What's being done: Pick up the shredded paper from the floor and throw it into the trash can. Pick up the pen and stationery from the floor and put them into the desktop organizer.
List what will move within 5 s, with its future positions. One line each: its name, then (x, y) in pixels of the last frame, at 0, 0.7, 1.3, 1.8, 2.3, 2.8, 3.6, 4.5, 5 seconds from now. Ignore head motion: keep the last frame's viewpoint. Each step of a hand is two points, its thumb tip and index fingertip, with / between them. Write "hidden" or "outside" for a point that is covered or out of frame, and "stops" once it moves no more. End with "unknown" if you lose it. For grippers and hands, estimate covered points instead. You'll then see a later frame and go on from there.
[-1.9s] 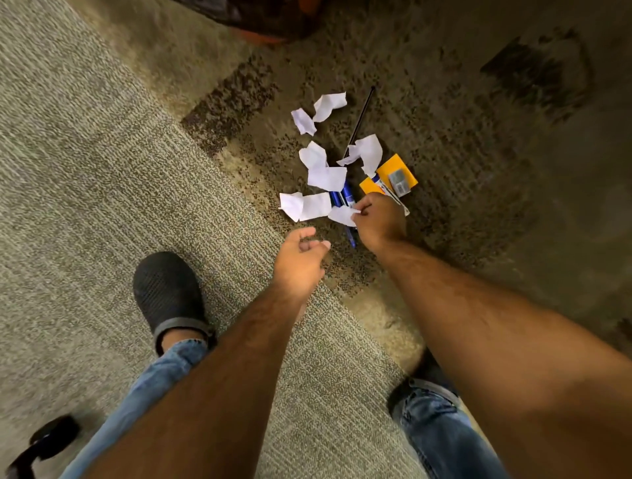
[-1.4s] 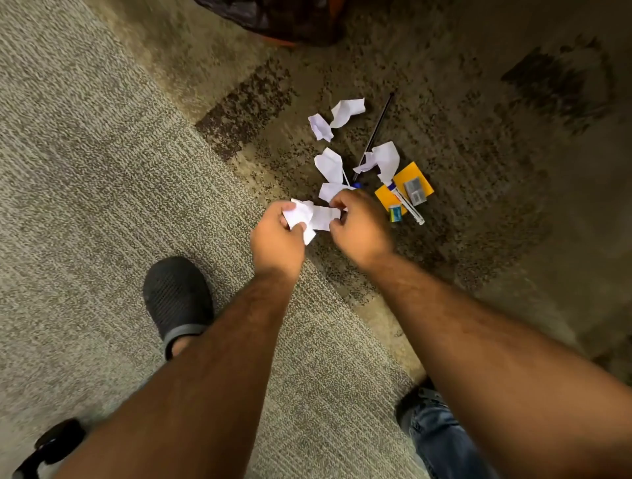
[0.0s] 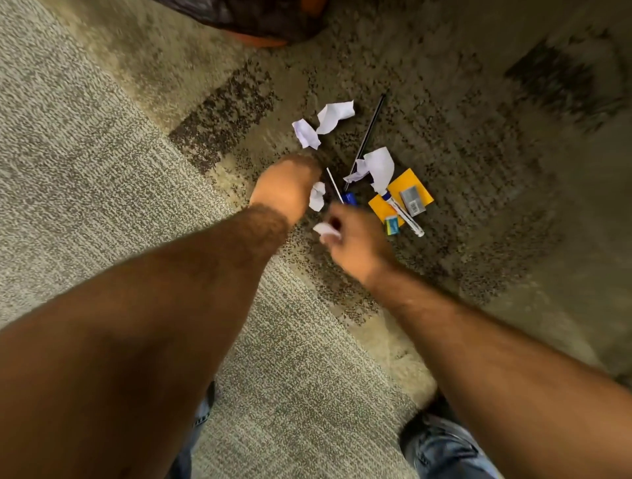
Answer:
white paper scrap: (317, 196) (312, 197) (320, 163) (306, 157) (295, 140) hidden hidden hidden hidden
twisted white paper scrap: (377, 167) (364, 174) (361, 189) (357, 174) (352, 158) hidden hidden hidden hidden
small white paper scrap: (306, 134) (306, 134) (304, 132) (288, 135) (269, 139) hidden hidden hidden hidden
black and silver pencil: (367, 136) (367, 136) (367, 136) (367, 136) (367, 136) (367, 136) (367, 136) (385, 144) (419, 170)
black and silver pencil: (335, 186) (335, 186) (335, 186) (335, 186) (335, 186) (335, 186) (335, 186) (357, 226) (353, 231)
left hand: (295, 184)/(305, 175) (284, 194)/(302, 180) (287, 162)/(302, 149) (280, 161)/(286, 157) (280, 145)/(276, 141) unknown
right hand: (327, 237)/(329, 231) (383, 187)/(360, 157) (373, 187)/(371, 182) (348, 130)/(342, 110) (342, 126)/(352, 118) unknown

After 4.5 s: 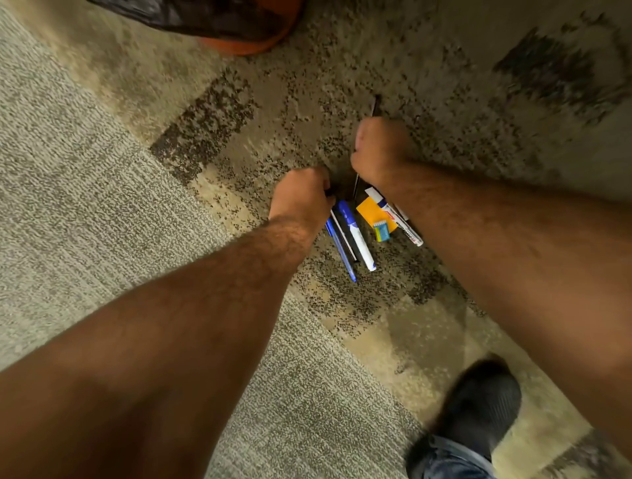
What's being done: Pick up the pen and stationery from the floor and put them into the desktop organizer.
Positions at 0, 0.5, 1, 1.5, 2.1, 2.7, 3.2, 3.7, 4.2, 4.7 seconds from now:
black and silver pencil: (365, 145) (397, 170) (362, 223) (404, 223) (412, 208) hidden hidden hidden hidden hidden
black and silver pencil: (343, 233) (339, 238) (329, 221) (323, 261) (343, 230) hidden hidden hidden hidden hidden
blue ballpoint pen: (341, 250) (342, 252) (316, 260) (322, 226) (324, 235) outside outside hidden hidden hidden
white marker with blue cap: (357, 235) (357, 235) (351, 230) (406, 239) (408, 224) hidden hidden hidden hidden hidden
left hand: (326, 194)/(327, 187) (321, 198)/(306, 174) (327, 191)/(320, 185) (331, 229)/(341, 247) (355, 248)/(366, 243) unknown
right hand: (360, 153)/(362, 142) (390, 193)/(381, 196) (350, 246)/(362, 244) (391, 253)/(394, 251) (368, 242)/(383, 244) unknown

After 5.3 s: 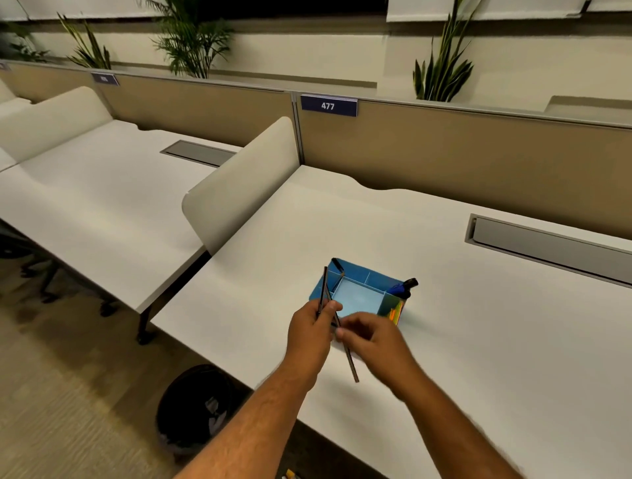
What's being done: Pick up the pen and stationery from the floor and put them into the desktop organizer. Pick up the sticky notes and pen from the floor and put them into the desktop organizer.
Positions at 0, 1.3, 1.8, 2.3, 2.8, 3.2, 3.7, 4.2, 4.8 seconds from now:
black and silver pencil: (342, 336) (331, 278) stops
black and silver pencil: (323, 292) (304, 317) (359, 307) (341, 272) stops
small blue-green sharpener: hidden hidden hidden (303, 322) (323, 300) (322, 301) (316, 302) (316, 302) hidden
left hand: (331, 301)/(341, 305) (304, 299)/(322, 316) (357, 318)/(361, 328) (313, 323)/(308, 310) (334, 301)/(335, 292) (317, 305)/(320, 293) (306, 327)/(305, 302) (309, 368)/(311, 349) (245, 458)/(252, 441)
right hand: (338, 330)/(335, 329) (344, 278)/(333, 268) (359, 295)/(355, 296) (345, 259)/(342, 260) (334, 292)/(331, 288) (326, 301)/(328, 299) (330, 315)/(328, 314) (373, 417)/(366, 407) outside/(325, 468)

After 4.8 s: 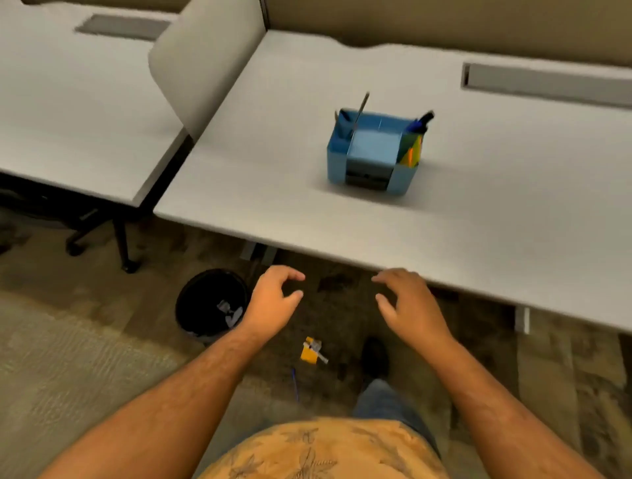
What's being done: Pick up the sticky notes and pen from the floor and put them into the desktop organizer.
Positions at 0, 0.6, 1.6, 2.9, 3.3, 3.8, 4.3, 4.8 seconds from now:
blue ballpoint pen: (295, 383) (295, 383) (291, 383) (291, 355) (268, 349) (230, 292) (270, 211) (295, 159)
white marker with blue band: (316, 353) (316, 353) (316, 353) (309, 360) (306, 345) (303, 327) (405, 249) (408, 128)
orange sticky note pad: (311, 351) (311, 351) (311, 351) (301, 358) (285, 347) (265, 289) (324, 206) (332, 147)
small grey staple box: (316, 345) (316, 345) (316, 345) (308, 354) (308, 337) (317, 320) (432, 238) (435, 142)
left hand: (300, 295)/(302, 281) (236, 394)/(237, 382) (296, 393)/(292, 390) (297, 358)/(296, 358) (277, 349)/(278, 350) (245, 296)/(251, 294) (296, 211)/(296, 206) (313, 155)/(310, 154)
right hand: (379, 300)/(373, 284) (301, 401)/(300, 377) (317, 370)/(316, 354) (306, 360)/(306, 353) (300, 341)/(299, 332) (299, 318)/(290, 317) (403, 221)/(398, 211) (413, 125)/(417, 116)

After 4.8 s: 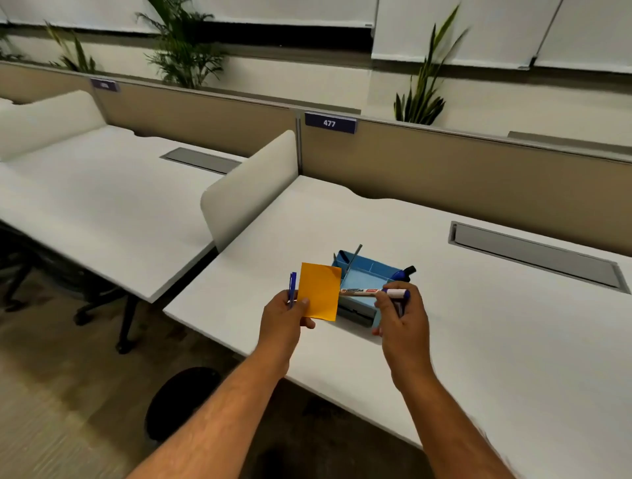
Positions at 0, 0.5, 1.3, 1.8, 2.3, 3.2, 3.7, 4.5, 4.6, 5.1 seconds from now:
blue ballpoint pen: (291, 290) (302, 272) (314, 267) (315, 272) (326, 275) (387, 255) (374, 262) stops
white marker with blue band: (375, 293) (392, 268) (389, 272) stops
orange sticky note pad: (319, 291) (321, 274) (334, 276) (411, 293) (389, 296) stops
small grey staple box: (397, 308) (379, 291) (356, 270) (420, 296) (398, 284) (389, 256) (368, 266) (336, 281) (334, 280) (330, 276)
left hand: (302, 295)/(301, 293) (305, 274)/(306, 273) (316, 267)/(320, 265) (321, 269)/(324, 270) (319, 276)/(326, 272) (316, 287)/(318, 272) (302, 291)/(306, 283) (333, 283)/(338, 276) (332, 284)/(336, 277) (326, 273)/(332, 270)
right hand: (380, 292)/(383, 286) (397, 263)/(395, 262) (342, 265)/(353, 258) (413, 286)/(411, 288) (388, 274)/(390, 278) (385, 243)/(384, 242) (365, 254)/(370, 249) (331, 285)/(342, 280) (330, 287)/(342, 280) (354, 301)/(353, 295)

